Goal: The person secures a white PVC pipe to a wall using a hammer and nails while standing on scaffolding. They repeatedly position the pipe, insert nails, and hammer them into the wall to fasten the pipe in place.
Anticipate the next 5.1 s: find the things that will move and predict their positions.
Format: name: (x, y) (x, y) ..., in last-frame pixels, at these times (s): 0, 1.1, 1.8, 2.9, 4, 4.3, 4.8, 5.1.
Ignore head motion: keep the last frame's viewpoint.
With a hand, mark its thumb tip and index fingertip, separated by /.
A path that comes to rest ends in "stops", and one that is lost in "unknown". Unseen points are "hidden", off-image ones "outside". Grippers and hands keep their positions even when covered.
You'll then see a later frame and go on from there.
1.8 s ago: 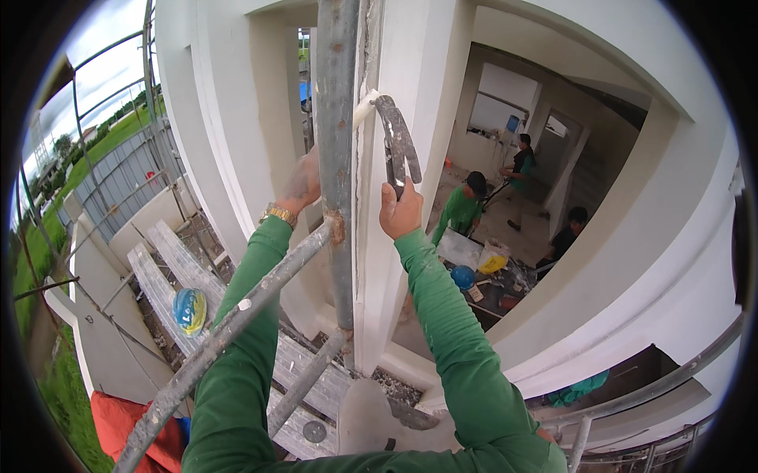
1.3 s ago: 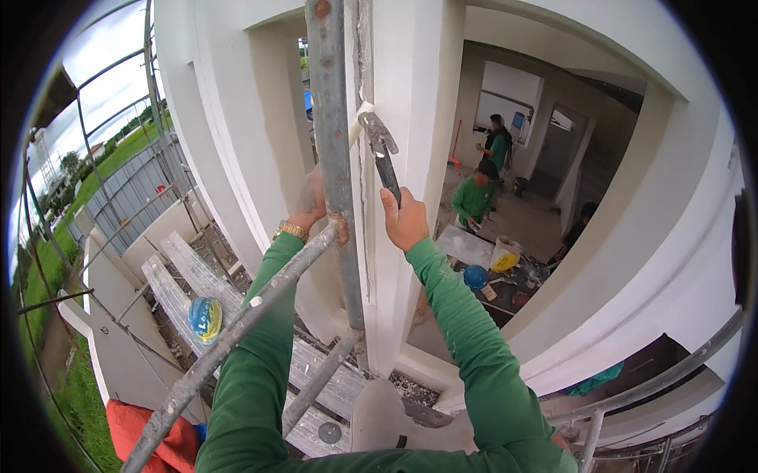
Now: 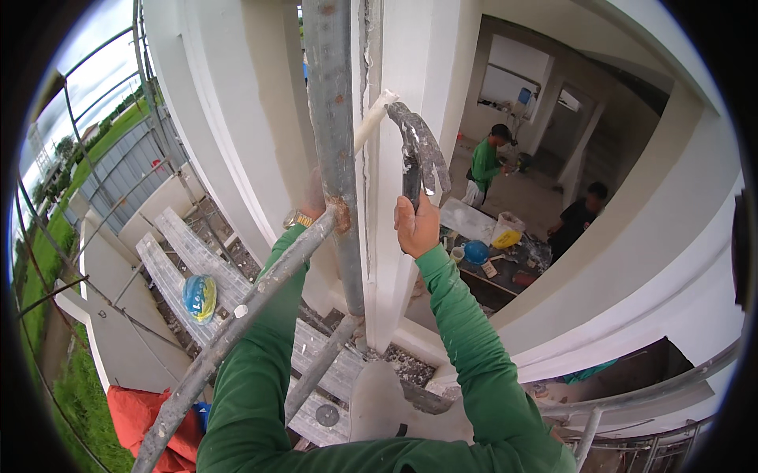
paint-spattered claw hammer: (413, 160) (400, 164) (401, 194) (393, 171) (399, 195) (402, 200) (397, 187) (422, 133)
white PVC pipe: (364, 130) (362, 138) (364, 132) (363, 139) (362, 175) (365, 159) (367, 143) (373, 88)
left hand: (347, 163)/(347, 166) (340, 172)/(347, 178) (343, 174)/(347, 180) (346, 184)/(347, 193) (343, 203)/(345, 207) (344, 195)/(347, 202) (343, 180)/(348, 189) (351, 124)/(357, 137)
right hand: (398, 197)/(404, 205) (389, 198)/(398, 204) (382, 205)/(393, 204) (391, 202)/(401, 207) (393, 223)/(402, 228) (393, 230)/(399, 225) (386, 216)/(395, 215) (399, 171)/(401, 175)

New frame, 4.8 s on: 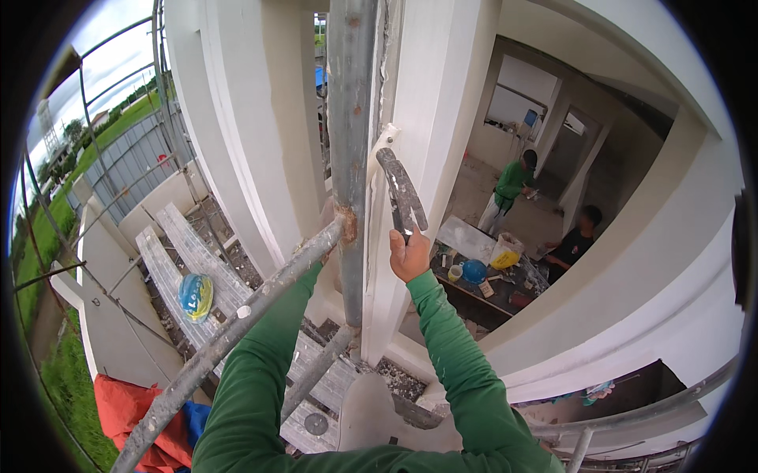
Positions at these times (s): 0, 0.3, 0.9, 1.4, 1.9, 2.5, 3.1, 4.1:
paint-spattered claw hammer: (402, 201) (430, 149) (436, 133) (449, 132) (410, 132) (433, 125) (450, 368) (441, 420)
white PVC pipe: (374, 156) (385, 102) (384, 88) (387, 100) (384, 98) (392, 94) (283, 306) (289, 363)
left hand: (348, 191)/(352, 200) (361, 136)/(365, 149) (369, 140)/(363, 145) (365, 139)/(372, 151) (363, 140)/(369, 150) (374, 136)/(371, 146) (296, 278)/(293, 284) (304, 344)/(289, 342)
right hand: (389, 229)/(397, 229) (406, 186)/(407, 190) (410, 157)/(411, 170) (433, 161)/(426, 181) (402, 164)/(411, 176) (413, 156)/(415, 169) (438, 377)/(448, 386) (440, 435)/(455, 441)

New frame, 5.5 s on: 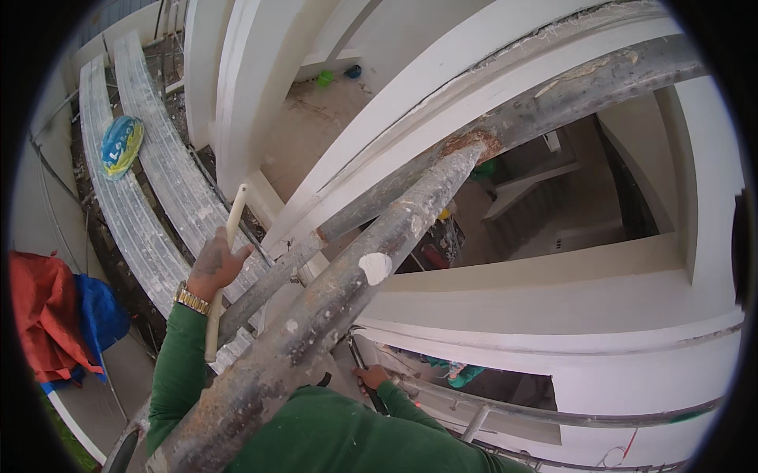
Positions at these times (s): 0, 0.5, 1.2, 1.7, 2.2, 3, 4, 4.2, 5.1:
paint-spattered claw hammer: (362, 367) (356, 372) (364, 371) (360, 361) (358, 367) (338, 321) (414, 213) (429, 184) (403, 155)
white PVC pipe: (221, 270) (227, 283) (216, 283) (226, 275) (252, 262) (250, 261) (376, 104) stops
left hand: (250, 246)/(226, 239) (237, 243)/(238, 255) (215, 247)/(216, 256) (229, 247)/(231, 254) (266, 277)/(254, 271) (269, 273)/(261, 269) (338, 128)/(343, 118) (344, 124)/(334, 114) (343, 125)/(335, 115)
right hand: (352, 368)/(361, 379) (348, 368)/(350, 378) (357, 371)/(359, 377) (351, 365)/(353, 368) (347, 362)/(349, 366) (342, 351)/(346, 360) (404, 241)/(377, 251) (419, 210)/(392, 215) (389, 175)/(390, 177)

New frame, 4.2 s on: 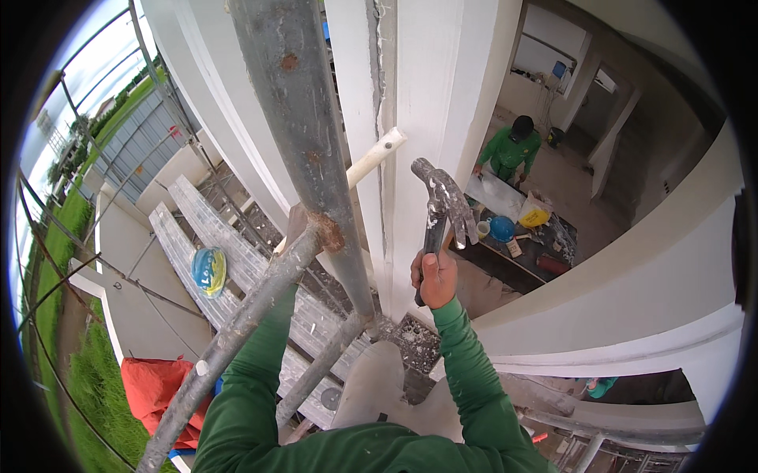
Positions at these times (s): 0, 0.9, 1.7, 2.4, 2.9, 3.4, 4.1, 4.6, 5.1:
paint-spattered claw hammer: (436, 222) (409, 203) (401, 184) (414, 203) (412, 224) (409, 201) (417, 225) (411, 250) (400, 239)
white PVC pipe: (356, 173) (360, 169) (371, 151) (374, 166) (369, 159) (377, 160) (375, 183) (372, 179) (374, 199)
left hand: (336, 207)/(329, 201) (343, 205)/(336, 198) (328, 206)/(335, 189) (330, 204)/(335, 191) (327, 200)/(330, 185) (331, 203)/(334, 189) (343, 222)/(340, 211) (338, 224)/(333, 212) (344, 236)/(343, 224)
right hand: (429, 258)/(417, 268) (402, 230)/(410, 229) (394, 215)/(405, 218) (402, 235)/(404, 236) (397, 238)/(406, 236) (406, 232)/(415, 231) (404, 254)/(412, 248) (397, 261)/(405, 256) (396, 267)/(410, 268)

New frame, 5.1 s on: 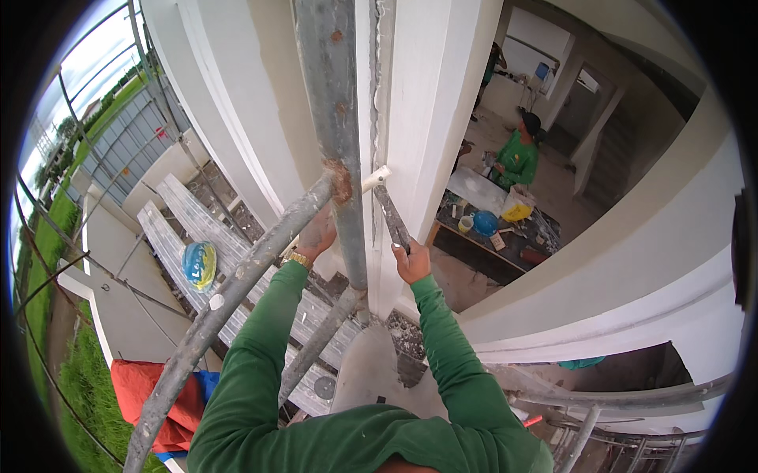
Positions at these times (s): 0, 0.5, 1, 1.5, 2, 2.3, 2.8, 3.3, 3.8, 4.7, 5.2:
paint-spattered claw hammer: (393, 221) (390, 226) (399, 279) (444, 364) (452, 376) (453, 377) (431, 326) (388, 248) (391, 226) (420, 320) (428, 260)
white PVC pipe: (368, 184) (359, 182) (329, 235) (328, 280) (321, 273) (330, 274) (345, 206) (355, 198) (353, 196) (343, 214) (359, 193)
left hand: (340, 220)/(339, 209) (334, 213)/(332, 206) (333, 246)/(328, 240) (328, 288)/(322, 290) (329, 276)/(323, 279) (334, 278)/(328, 280) (331, 232)/(328, 223) (351, 208)/(348, 198) (350, 204)/(349, 201) (329, 247)/(330, 241) (354, 207)/(349, 198)
right hand: (390, 246)/(402, 249) (388, 240)/(397, 242) (403, 296)/(408, 309) (436, 378)/(445, 391) (442, 371)/(448, 387) (441, 373)/(448, 388) (424, 334)/(432, 340) (390, 265)/(396, 267) (392, 240)/(397, 240) (421, 339)/(430, 338) (410, 275)/(416, 281)

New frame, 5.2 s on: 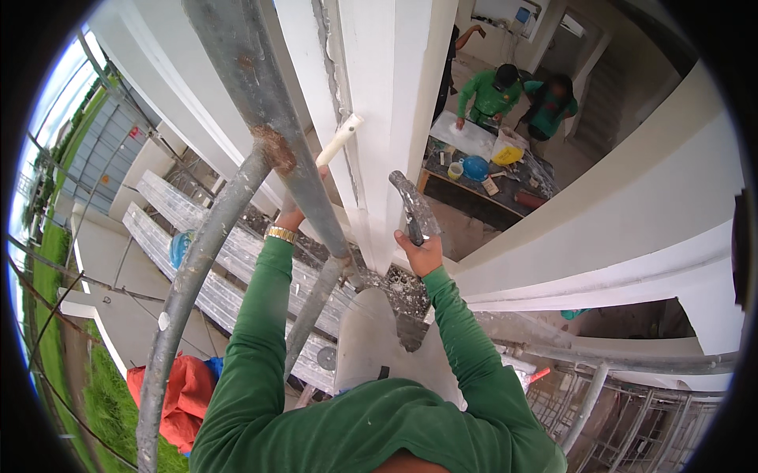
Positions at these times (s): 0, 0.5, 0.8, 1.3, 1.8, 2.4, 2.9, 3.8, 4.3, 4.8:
paint-spattered claw hammer: (413, 215) (381, 182) (370, 191) (363, 164) (389, 149) (364, 113) (391, 116) (408, 214) (467, 350) (461, 334)
white PVC pipe: (328, 154) (327, 152) (330, 148) (326, 140) (327, 92) (327, 82) (330, 72) (279, 220) (291, 271) (302, 274)
left hand: (323, 170)/(319, 160) (322, 172)/(320, 163) (320, 174)/(317, 164) (315, 175)/(308, 163) (308, 120)/(306, 114) (302, 130)/(304, 124) (305, 118)/(308, 115) (296, 174)/(300, 179) (303, 273)/(297, 275) (336, 296)/(300, 278)
right hand: (395, 235)/(403, 240) (370, 191)/(376, 190) (364, 194)/(374, 192) (362, 190)/(371, 187) (356, 163)/(368, 168) (354, 153)/(363, 156) (356, 146)/(368, 152) (399, 242)/(410, 246) (457, 348)/(459, 357) (453, 344)/(457, 356)

